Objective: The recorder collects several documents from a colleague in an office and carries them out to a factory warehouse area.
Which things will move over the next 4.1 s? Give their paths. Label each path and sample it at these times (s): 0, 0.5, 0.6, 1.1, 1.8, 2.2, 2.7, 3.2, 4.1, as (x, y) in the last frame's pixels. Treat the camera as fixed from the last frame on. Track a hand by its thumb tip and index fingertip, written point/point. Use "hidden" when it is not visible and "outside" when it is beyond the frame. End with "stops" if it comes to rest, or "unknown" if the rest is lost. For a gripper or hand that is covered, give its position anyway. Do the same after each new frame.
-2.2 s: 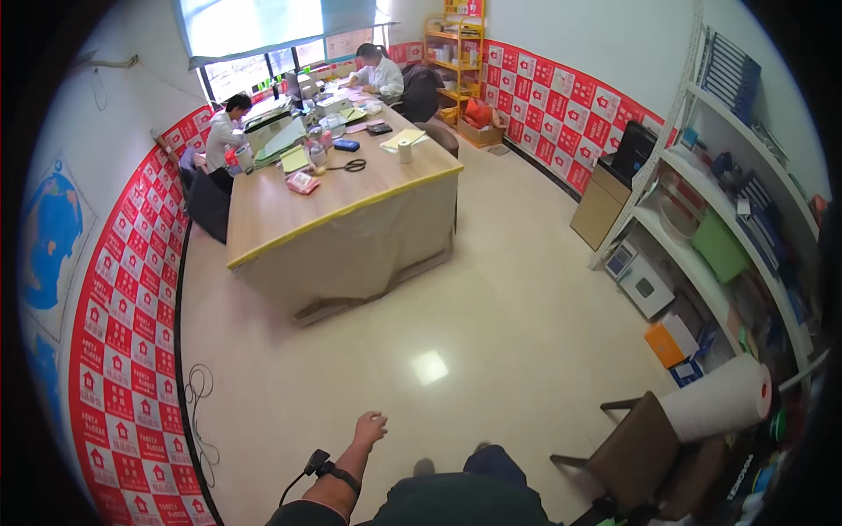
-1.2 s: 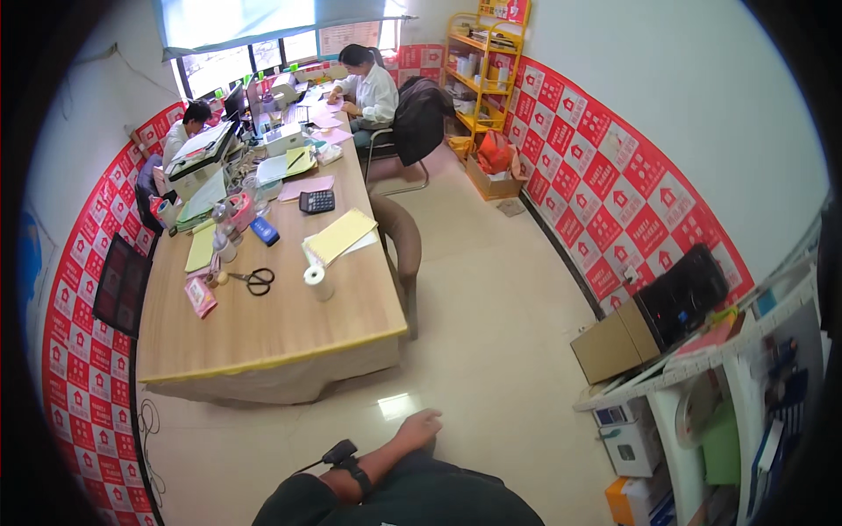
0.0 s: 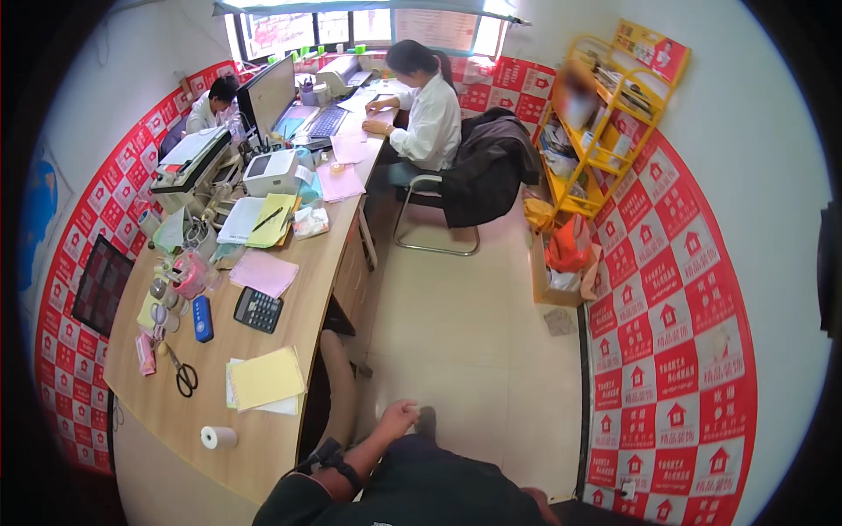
left hand: (414, 411)/(413, 404) (397, 330)/(395, 326) (389, 325)/(385, 321) (378, 279)/(373, 278) (350, 245)/(345, 243) (348, 250)/(342, 253) stops
right hand: (520, 494)/(521, 494) (532, 383)/(530, 385) (530, 356)/(528, 360) (486, 237)/(485, 241) (442, 219)/(443, 223) (416, 205)/(415, 209) (412, 207)/(411, 211) (409, 206)/(408, 211) (389, 191)/(385, 196)

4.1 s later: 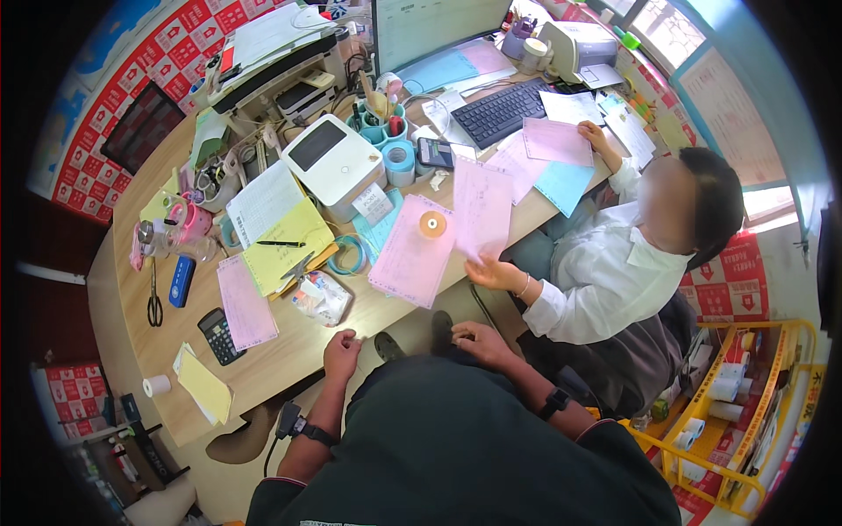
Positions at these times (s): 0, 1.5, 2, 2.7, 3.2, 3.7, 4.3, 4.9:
pink printed form: (482, 208) (421, 315) (398, 297) (328, 327) (332, 330) (317, 306) (318, 297) (325, 296)
small white printed label: (372, 203) (372, 203) (372, 203) (372, 203) (492, 262) (462, 281) (460, 296) (456, 303)
left hand: (360, 342)/(353, 335) (380, 325)/(377, 318) (300, 327)/(301, 304) (287, 314)/(282, 291) (304, 316)/(294, 279) (249, 309)/(238, 256) (207, 324)/(204, 241) (230, 322)/(225, 239)
right hand: (459, 342)/(455, 330) (469, 285)/(471, 267) (447, 267)/(444, 257) (500, 305)/(522, 265) (513, 279)/(509, 258) (482, 306)/(447, 273) (470, 331)/(428, 303) (463, 340)/(429, 318)

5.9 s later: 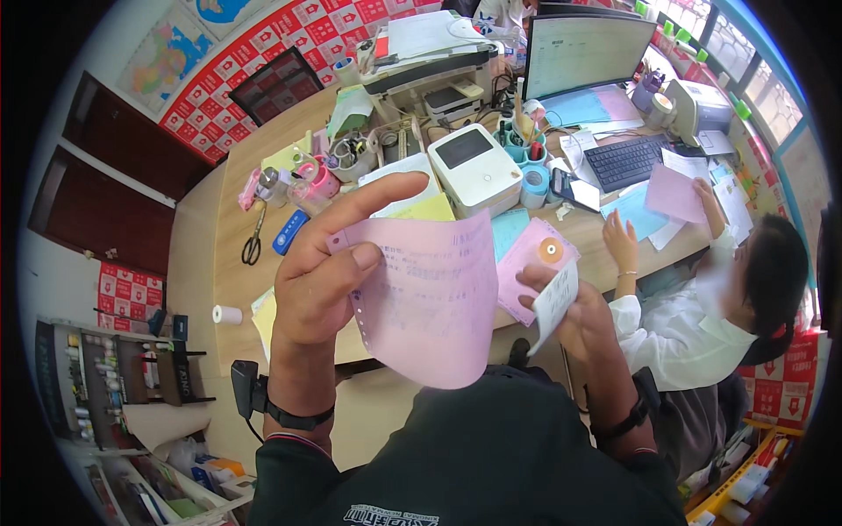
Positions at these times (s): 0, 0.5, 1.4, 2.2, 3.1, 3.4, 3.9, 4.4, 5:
pink printed form: (428, 296) (427, 298) (454, 304) (494, 305) (482, 338) (501, 305) (482, 285) (486, 334) (395, 343)
small white printed label: (554, 302) (523, 300) (557, 308) (481, 323) (480, 309) (445, 280) (447, 274) hidden hidden
pink printed form: (675, 195) (675, 195) (675, 195) (675, 195) (675, 195) (663, 266) (668, 271) (599, 269) (538, 275)
left hand: (370, 258)/(414, 182) (362, 266)/(403, 184) (364, 254)/(388, 195) (474, 288)/(505, 257) (474, 326)/(484, 305) (443, 304)/(451, 285) (469, 310)/(464, 276) (493, 321)/(477, 284) (403, 292)/(426, 286)
right hand: (565, 316)/(533, 286) (542, 303)/(513, 279) (579, 317)/(564, 304) (525, 321)/(528, 316) (542, 308)/(547, 282) (693, 280)/(716, 262) (674, 282)/(675, 280) (618, 283)/(620, 273) (618, 295)/(599, 287)

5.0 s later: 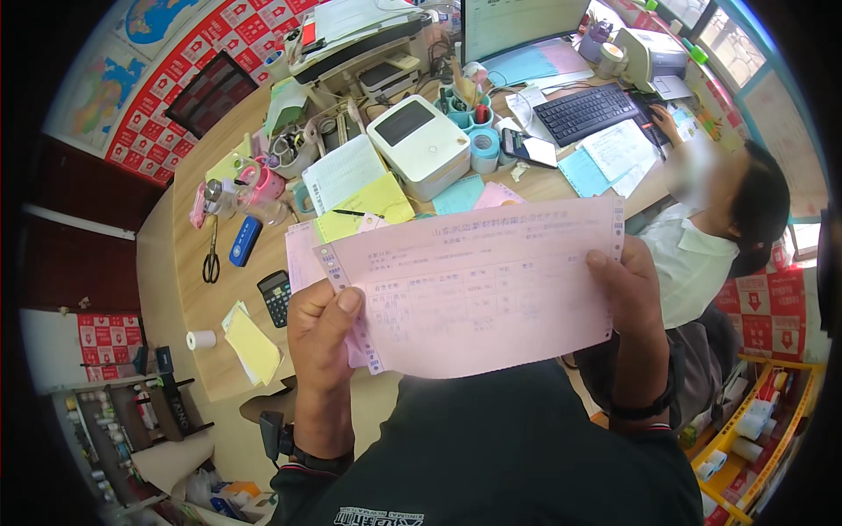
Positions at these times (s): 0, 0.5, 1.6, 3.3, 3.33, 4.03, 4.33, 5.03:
pink printed form: (353, 350) (347, 353) (336, 348) (301, 249) (300, 249) (292, 253) (288, 252) (283, 255)
pink printed form: (474, 287) (467, 292) (459, 288) (464, 281) (463, 281) (459, 282) (461, 282) (449, 291)
left hand: (350, 294)/(376, 281) (339, 295)/(367, 284) (326, 286)/(358, 285) (322, 286)/(351, 269) (322, 286)/(351, 269) (325, 282)/(353, 271) (324, 283)/(355, 272) (318, 290)/(347, 293)
right hand: (591, 258)/(568, 250) (597, 254)/(566, 248) (587, 247)/(557, 239) (589, 259)/(565, 257) (588, 259)/(564, 258) (588, 254)/(562, 252) (588, 255)/(561, 252) (580, 261)/(550, 257)

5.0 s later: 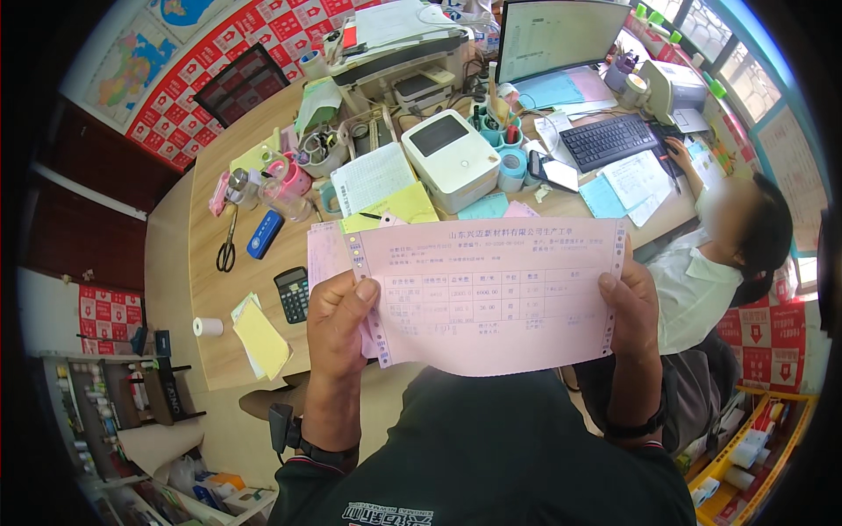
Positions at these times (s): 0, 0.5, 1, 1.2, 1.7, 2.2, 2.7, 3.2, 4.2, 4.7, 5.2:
pink printed form: (331, 243) (329, 239) (339, 228) (338, 229) (341, 229) hidden hidden hidden hidden hidden hidden
pink printed form: (487, 295) (471, 291) (464, 290) (463, 290) (469, 290) (477, 291) (478, 291) (478, 289) (463, 281) (452, 298) (471, 362)
left hand: (364, 280)/(390, 287) (337, 292)/(362, 279) (331, 286)/(356, 275) (331, 286)/(357, 270) (338, 286)/(362, 272) (336, 281)/(362, 268) (339, 282)/(365, 271) (342, 282)/(365, 269) (346, 287)/(368, 282) (359, 307)/(375, 295) (381, 378)/(392, 356)
right hand: (608, 275)/(580, 270) (577, 285)/(555, 277) (563, 285)/(542, 279) (560, 285)/(541, 280) (561, 288)/(544, 283) (563, 288)/(542, 280) (564, 291)/(544, 282) (564, 287)/(545, 284) (558, 286)/(552, 285) (548, 312)/(553, 316) (567, 366)/(570, 366)

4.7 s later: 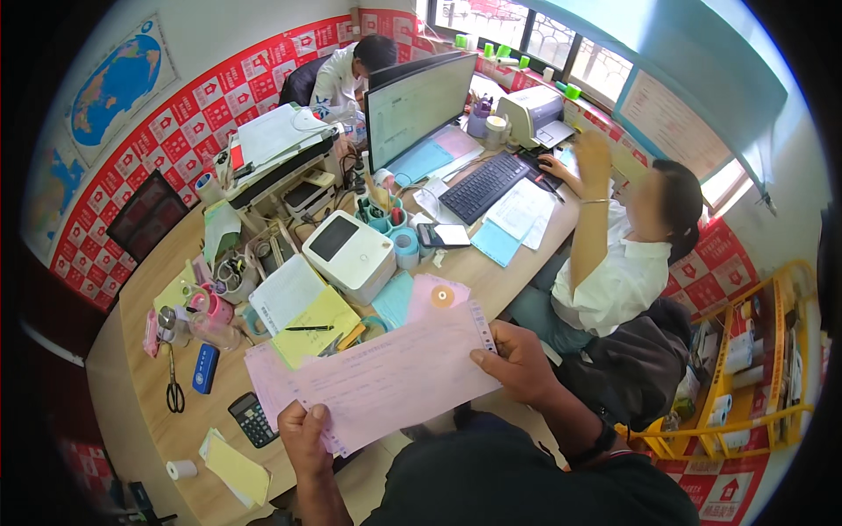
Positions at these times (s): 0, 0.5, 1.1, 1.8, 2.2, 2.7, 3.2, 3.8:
pink printed form: hidden hidden (436, 510) outside outside outside outside outside
pink printed form: (391, 375) (429, 419) (517, 486) outside outside outside outside outside
blue form with pink backing sheet: (496, 242) (496, 242) (496, 242) (496, 242) (496, 242) (496, 242) (464, 371) (395, 463)
left hand: (318, 409)/(327, 395) (361, 460)/(363, 441) outside/(452, 524) outside outside outside outside outside
right hand: (474, 355)/(480, 357) (510, 388)/(513, 388) (575, 442)/(574, 440) outside (526, 515)/(524, 511) (546, 480)/(540, 469) (535, 414)/(531, 402) outside/(454, 522)

